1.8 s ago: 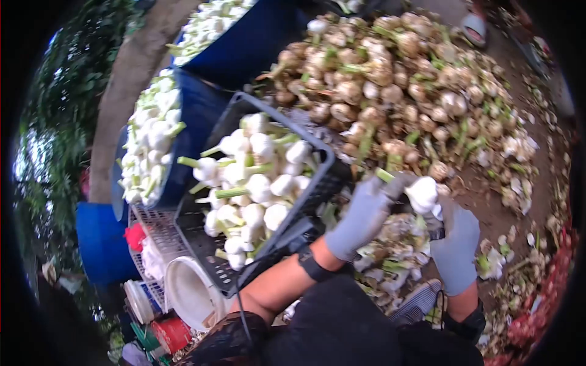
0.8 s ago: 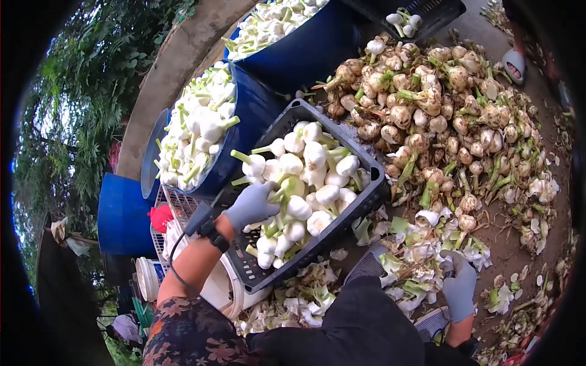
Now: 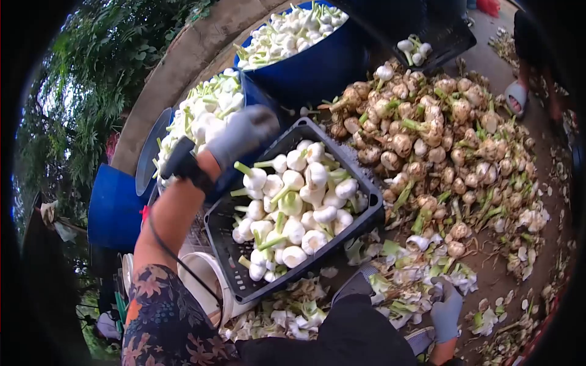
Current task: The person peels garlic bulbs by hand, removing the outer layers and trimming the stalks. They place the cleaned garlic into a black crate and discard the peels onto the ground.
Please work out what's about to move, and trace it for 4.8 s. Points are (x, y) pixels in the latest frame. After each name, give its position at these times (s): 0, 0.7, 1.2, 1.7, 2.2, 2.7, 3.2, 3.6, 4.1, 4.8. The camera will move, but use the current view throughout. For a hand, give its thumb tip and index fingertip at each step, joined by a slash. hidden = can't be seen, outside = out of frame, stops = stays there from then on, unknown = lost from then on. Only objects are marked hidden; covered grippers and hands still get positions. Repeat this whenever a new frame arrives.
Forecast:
garlic bulb with short green stalk: (455, 249) (455, 249) (455, 249) (455, 247) (441, 277) (439, 271) (442, 257) (430, 274) (417, 232) (357, 189)
small dark-handled knife: (437, 293) (442, 296) (445, 295) (449, 295) (452, 294) (447, 287) (448, 277) hidden hidden hidden
left hand: (273, 124)/(271, 117) (315, 186)/(302, 183) (380, 242)/(379, 237) (411, 325)/(413, 326) (443, 289)/(459, 267) (448, 276)/(455, 263) (460, 265)/(457, 250) (446, 262)/(444, 259) (414, 213)/(432, 217) (366, 195)/(365, 174)
right hand: (438, 291)/(434, 283) (442, 293)/(439, 284) (418, 295)/(420, 293) (460, 262)/(452, 251) (457, 277)/(449, 271) (451, 281)/(448, 283) (449, 274)/(451, 265) (440, 289)/(443, 276) (417, 309)/(421, 294) (432, 271)/(433, 260)

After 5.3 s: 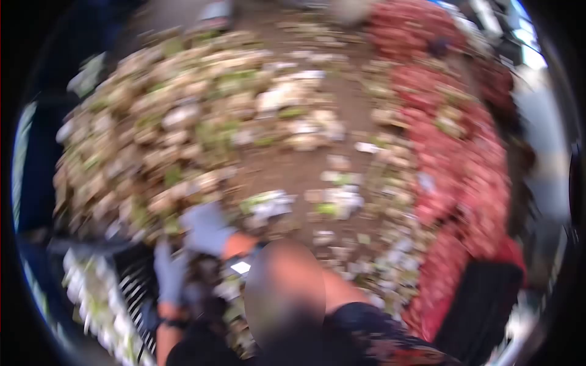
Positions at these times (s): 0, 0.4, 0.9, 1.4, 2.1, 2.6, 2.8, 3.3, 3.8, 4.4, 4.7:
garlic bulb with pale stalk: (189, 227) (190, 237) (191, 241) (195, 233) (200, 244) (121, 265) (132, 261) hidden hidden hidden hidden
garlic bulb with long stalk: (209, 181) (209, 181) (209, 181) (209, 181) (209, 181) (209, 181) (209, 181) (219, 190) (200, 225) (199, 235) (198, 234)
small dark-handled knife: hidden hidden hidden hidden (220, 263) (212, 258) (158, 270) (197, 246) (231, 225) (231, 234) (228, 236)
left hand: (190, 247)/(177, 230) (202, 254)/(191, 221) (210, 263)/(198, 222) (179, 229)/(192, 208) (189, 252)/(184, 230) (92, 256)/(106, 241) (107, 257)/(116, 244) (159, 244)/(146, 225) (210, 241)/(195, 208) (207, 251)/(197, 217) (167, 230)/(196, 215)
right hand: (190, 230)/(193, 226) (198, 229)/(210, 242) (217, 248)/(217, 248) (220, 242)/(218, 235) (209, 261)/(203, 255) (196, 267)/(187, 234) (144, 265)/(126, 237) (221, 190)/(227, 178) (212, 215)/(208, 222) (214, 226)/(215, 236) (214, 227)/(223, 231)

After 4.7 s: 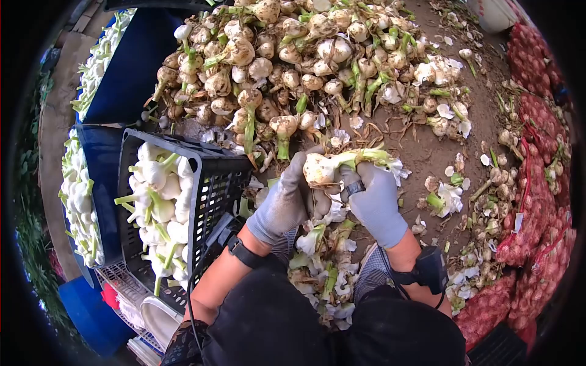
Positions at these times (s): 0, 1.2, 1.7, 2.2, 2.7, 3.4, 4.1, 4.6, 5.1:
garlic bulb with long stalk: (320, 170) (322, 179) (315, 182) (298, 173) (295, 172) (311, 197) hidden hidden hidden
small garlic bulb: hidden hidden hidden hidden hidden hidden (389, 202) (352, 189) (343, 188)
small dark-handled knife: (353, 185) (347, 188) (362, 176) (325, 188) (335, 193) (344, 186) (393, 216) (379, 195) (367, 197)
left hand: (294, 153)/(325, 150) (337, 195)/(324, 154) (309, 175)/(319, 156) (283, 156)/(304, 153) (284, 164)/(289, 135) (296, 196)/(316, 169) (359, 199)/(357, 183) (354, 192)/(362, 174) (343, 205)/(348, 170)
right hand: (343, 169)/(347, 178) (350, 186)/(339, 166) (362, 164)/(365, 161) (322, 178)/(326, 169) (314, 183)/(302, 162) (339, 187)/(343, 177) (393, 207)/(394, 186) (368, 182)/(359, 180) (357, 188)/(349, 173)

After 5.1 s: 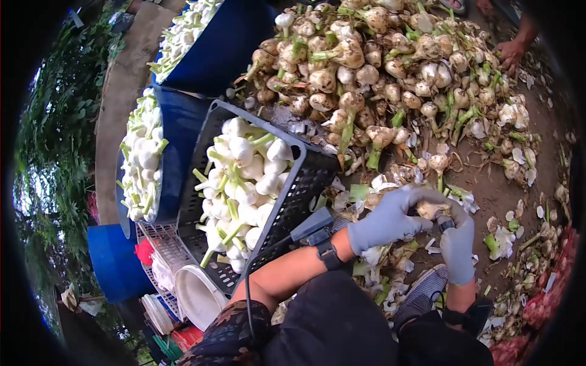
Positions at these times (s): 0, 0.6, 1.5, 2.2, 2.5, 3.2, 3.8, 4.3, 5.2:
small garlic bulb: (428, 210) (425, 193) (425, 194) (426, 199) (428, 198) outside hidden hidden hidden
garlic bulb with green stalk: (439, 163) (439, 163) (439, 163) (439, 163) (439, 163) (439, 163) (441, 193) (434, 204) (420, 202)
small dark-handled knife: (445, 222) (440, 219) (438, 219) (441, 225) (441, 221) (440, 215) (467, 213) (457, 228) (436, 229)
left hand: (426, 225)/(438, 193) (432, 204)/(429, 178) (427, 197)/(428, 177) (438, 212)/(430, 183) (436, 212)/(436, 183) outside (445, 203)/(447, 180) (438, 223)/(445, 191) (425, 187)/(425, 179)
right hand: (439, 212)/(435, 196) (436, 220)/(428, 203) (441, 208)/(440, 201) (440, 209)/(440, 203) (458, 208)/(453, 197) (437, 213)/(442, 197) (457, 198)/(451, 188) (450, 208)/(438, 215) (428, 219)/(423, 209)

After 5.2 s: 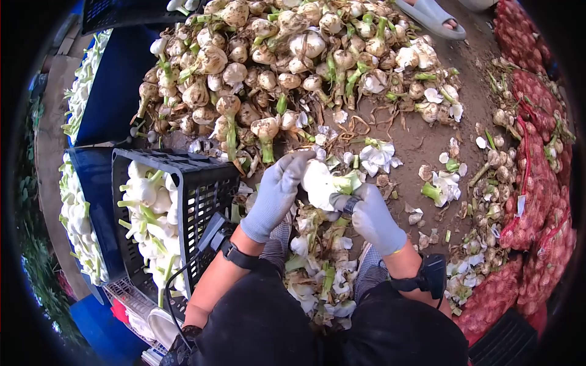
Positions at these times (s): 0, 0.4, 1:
garlic bulb with green stalk: (319, 183) (330, 188) (325, 179)
small dark-handled knife: (347, 204) (370, 166) (382, 168)
left hand: (308, 169)/(314, 158) (331, 199)/(333, 166) (322, 181)/(321, 162)
right hand: (333, 196)/(326, 188) (375, 164)/(370, 148) (378, 169)/(371, 151)

